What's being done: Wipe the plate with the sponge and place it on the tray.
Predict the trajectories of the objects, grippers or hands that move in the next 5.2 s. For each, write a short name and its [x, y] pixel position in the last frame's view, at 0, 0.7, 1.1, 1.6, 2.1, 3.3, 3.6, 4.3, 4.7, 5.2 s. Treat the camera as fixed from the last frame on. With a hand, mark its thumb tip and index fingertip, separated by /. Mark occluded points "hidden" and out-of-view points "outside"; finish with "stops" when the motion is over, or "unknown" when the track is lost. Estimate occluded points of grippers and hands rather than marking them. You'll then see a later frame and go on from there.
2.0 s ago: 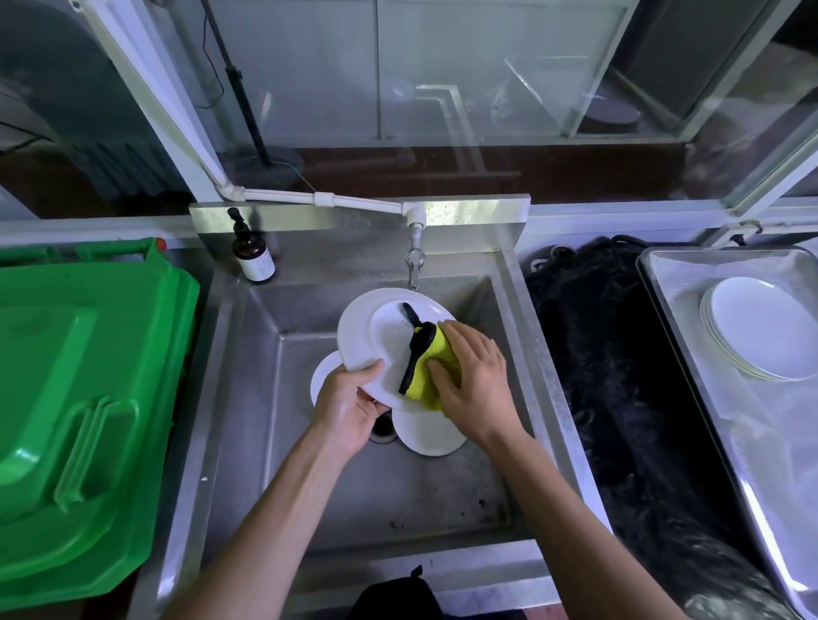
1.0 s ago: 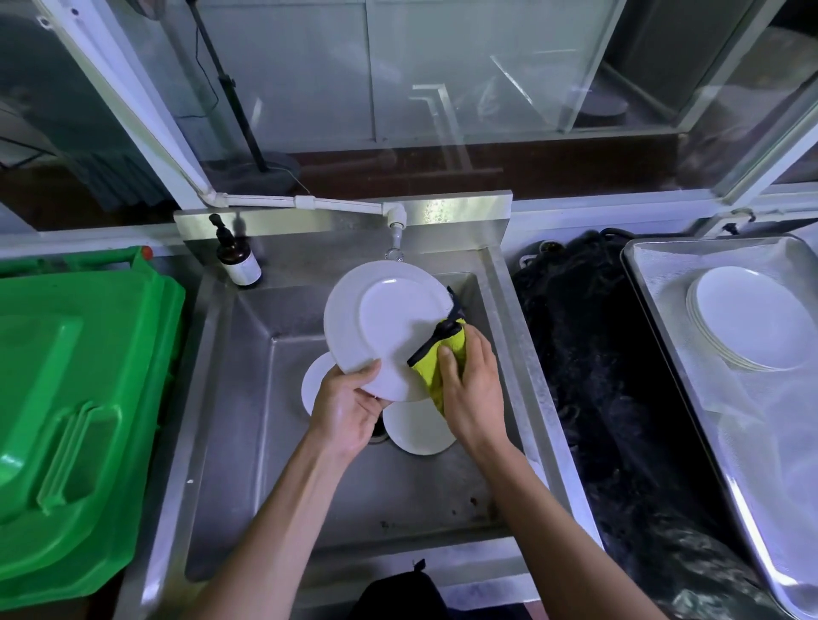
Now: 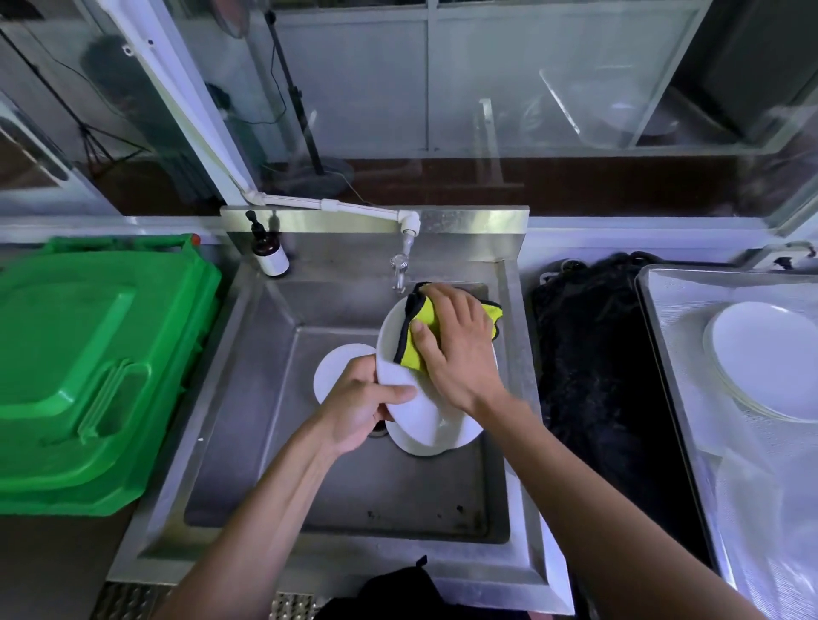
yellow cleaning cloth with black trim: [435, 322] [422, 319] [419, 343] [408, 364] [426, 329] [568, 388] [684, 418] outside outside outside
round white plate: [428, 372] [418, 369] [397, 352] [373, 334] [382, 348] [513, 324] [609, 318] [808, 371] [808, 375] [794, 363]
left hand: [419, 389]/[427, 364] [409, 398]/[409, 381] [388, 384]/[393, 364] [366, 366]/[367, 342] [356, 374]/[370, 354] [471, 347]/[504, 339] [563, 345]/[616, 331] [751, 390]/[806, 381] [736, 406]/[802, 389] [710, 392]/[784, 381]
right hand: [419, 318]/[423, 292] [427, 303]/[428, 283] [417, 342]/[431, 310] [417, 357]/[441, 328] [435, 317]/[449, 292] [572, 377]/[583, 349] [691, 406]/[703, 374] outside outside outside

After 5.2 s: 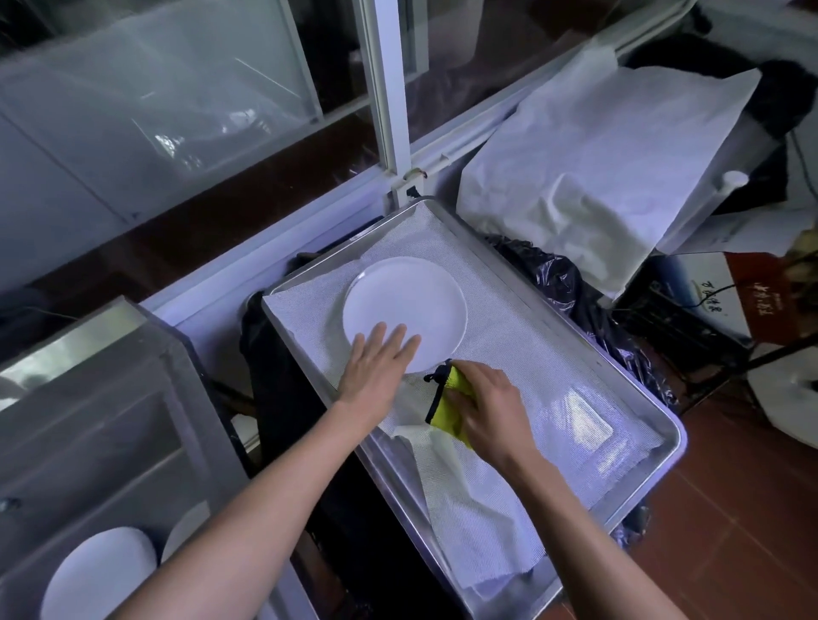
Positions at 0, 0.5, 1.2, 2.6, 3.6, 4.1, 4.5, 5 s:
yellow cleaning cloth with black trim: [449, 401] [456, 393] [281, 449] [147, 581] [166, 586] [133, 598] [36, 619] outside
round white plate: [185, 528] [185, 528] [185, 528] [185, 528] [188, 559] [124, 587] [42, 615] outside
left hand: [373, 376]/[413, 329] [399, 363]/[400, 346] [241, 471]/[244, 450] [151, 611]/[159, 605] [180, 600]/[184, 579] outside/[118, 591] outside outside
right hand: [454, 394]/[446, 367] [458, 384]/[452, 360] [280, 439]/[266, 401] [146, 571]/[139, 550] [169, 574]/[159, 551] [134, 593]/[121, 562] outside/[17, 586] outside

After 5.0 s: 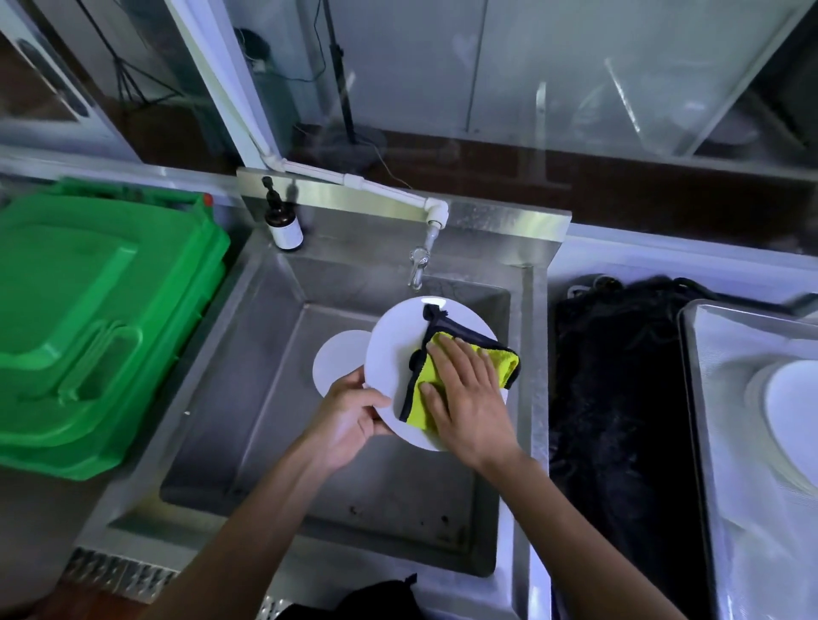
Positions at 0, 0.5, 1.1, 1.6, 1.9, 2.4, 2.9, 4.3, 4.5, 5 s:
yellow cleaning cloth with black trim: [447, 369] [379, 349] [346, 314] [364, 358] [319, 372] [354, 384] [358, 357] [352, 386] [353, 392] [409, 385]
round white plate: [432, 372] [405, 399] [337, 366] [323, 340] [332, 339] [321, 339] [329, 381] [333, 355] [341, 346] [371, 331]
left hand: [389, 405]/[404, 372] [338, 403]/[365, 379] [275, 383]/[299, 363] [274, 382]/[289, 356] [277, 373]/[283, 357] [263, 382]/[285, 353] [269, 393]/[288, 379] [281, 401]/[301, 371] [288, 398]/[305, 367] [313, 379]/[329, 350]
right hand: [429, 382]/[433, 346] [360, 370]/[355, 328] [335, 310]/[346, 276] [349, 358]/[375, 325] [298, 376]/[319, 339] [341, 387]/[368, 352] [339, 360]/[353, 321] [334, 382]/[370, 354] [341, 392]/[378, 364] [411, 371]/[443, 344]

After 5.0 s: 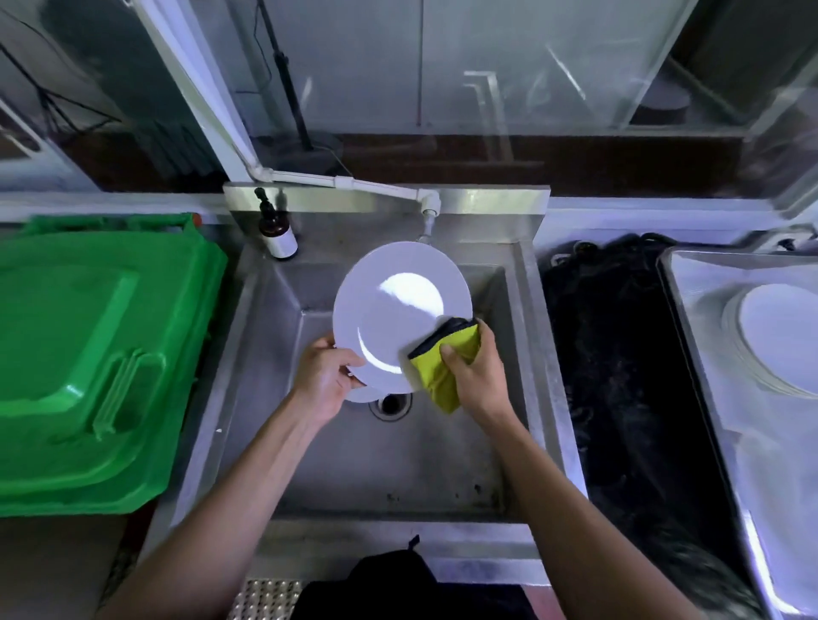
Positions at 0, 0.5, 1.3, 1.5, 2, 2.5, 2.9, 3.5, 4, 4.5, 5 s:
yellow cleaning cloth with black trim: [444, 360] [482, 341] [508, 357] [513, 350] [508, 351] [505, 360] [450, 360] [449, 358] [461, 332] [456, 328] [443, 332]
round white plate: [401, 316] [431, 308] [455, 360] [462, 352] [459, 349] [418, 333] [417, 342] [420, 339] [438, 353] [463, 379] [464, 389]
left hand: [363, 366]/[369, 338] [376, 342]/[385, 319] [395, 372]/[437, 348] [412, 372]/[444, 340] [425, 348]/[437, 357] [396, 342]/[391, 333] [403, 351]/[403, 341] [408, 354]/[407, 336] [420, 376]/[419, 352] [442, 397]/[445, 375] [447, 400]/[442, 379]
right hand: [444, 347]/[467, 318] [481, 324]/[495, 299] [505, 343]/[511, 319] [518, 344]/[522, 319] [516, 361]/[517, 338] [519, 360]/[500, 330] [447, 354]/[446, 312] [446, 362]/[442, 330] [477, 329]/[476, 301] [469, 316]/[455, 291] [450, 322]/[430, 299]

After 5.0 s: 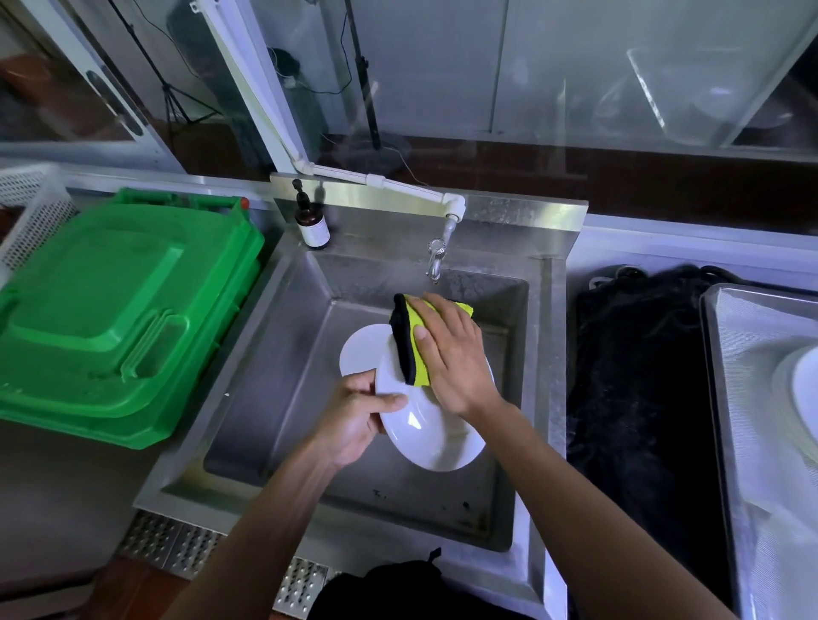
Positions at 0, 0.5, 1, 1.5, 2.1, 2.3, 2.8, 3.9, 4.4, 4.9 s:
yellow cleaning cloth with black trim: [418, 335] [428, 333] [432, 342] [434, 346] [455, 369] [489, 384] [665, 462] outside outside outside
round white plate: [431, 395] [401, 355] [392, 336] [404, 311] [399, 285] [424, 287] [584, 338] outside outside outside
left hand: [407, 402]/[415, 382] [383, 376]/[393, 354] [369, 358]/[380, 338] [372, 330]/[391, 321] [365, 292]/[381, 278] [397, 296]/[406, 283] [546, 354]/[600, 356] [807, 446]/outside [814, 467]/outside outside
right hand: [424, 325]/[413, 300] [425, 334]/[437, 303] [425, 346]/[449, 320] [441, 340]/[473, 325] [467, 366]/[484, 335] [499, 385]/[517, 353] [680, 462]/[705, 426] outside outside outside

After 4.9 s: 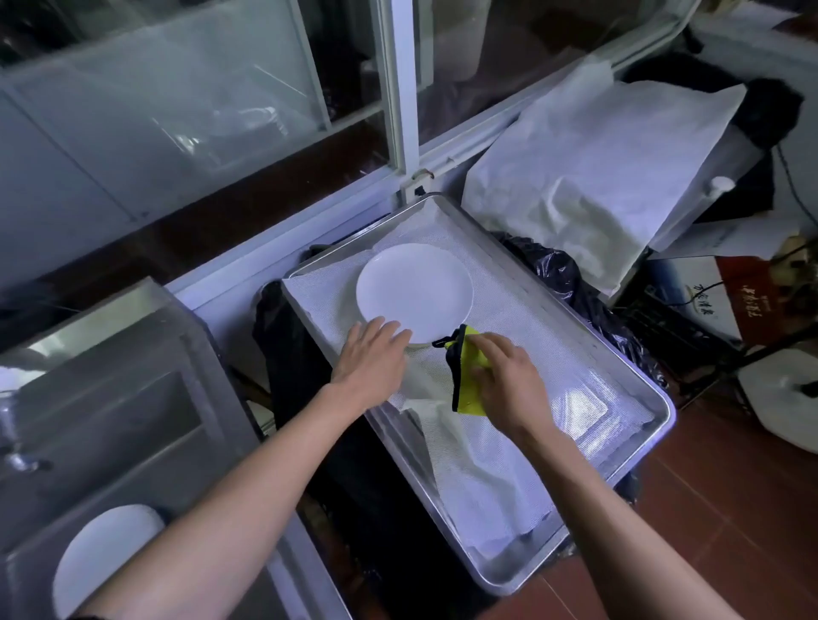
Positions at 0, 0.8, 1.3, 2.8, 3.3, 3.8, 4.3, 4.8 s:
yellow cleaning cloth with black trim: [468, 371] [152, 488] outside [99, 577] [86, 604] outside outside outside
round white plate: [105, 556] [105, 556] [105, 556] [106, 572] [90, 602] outside outside outside
left hand: [399, 351]/[405, 329] [108, 541]/[118, 534] outside outside outside outside outside outside
right hand: [481, 370]/[470, 339] [164, 482]/[142, 448] outside [109, 568]/[88, 555] [97, 594]/[75, 580] [72, 618]/[48, 598] outside outside

